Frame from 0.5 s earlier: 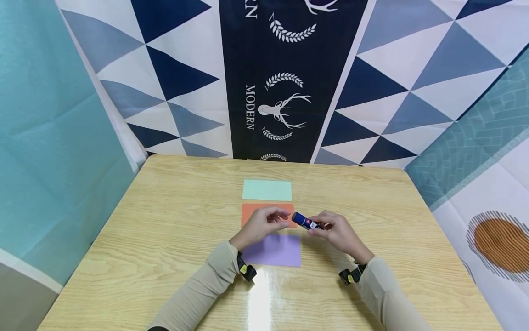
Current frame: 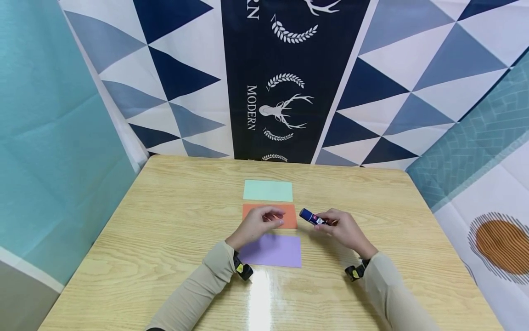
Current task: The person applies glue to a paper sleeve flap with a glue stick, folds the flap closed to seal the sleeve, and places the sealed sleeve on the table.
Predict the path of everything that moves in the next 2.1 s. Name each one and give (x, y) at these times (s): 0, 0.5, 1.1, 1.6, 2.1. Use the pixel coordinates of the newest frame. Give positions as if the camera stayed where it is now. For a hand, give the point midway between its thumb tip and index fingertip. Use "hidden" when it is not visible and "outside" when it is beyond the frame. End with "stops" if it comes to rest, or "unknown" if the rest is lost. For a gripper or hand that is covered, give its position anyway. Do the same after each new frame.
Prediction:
dark blue glue stick: (315, 219) (325, 217) (329, 220) stops
right hand: (324, 223) (334, 220) (338, 222) (339, 222) (340, 218)

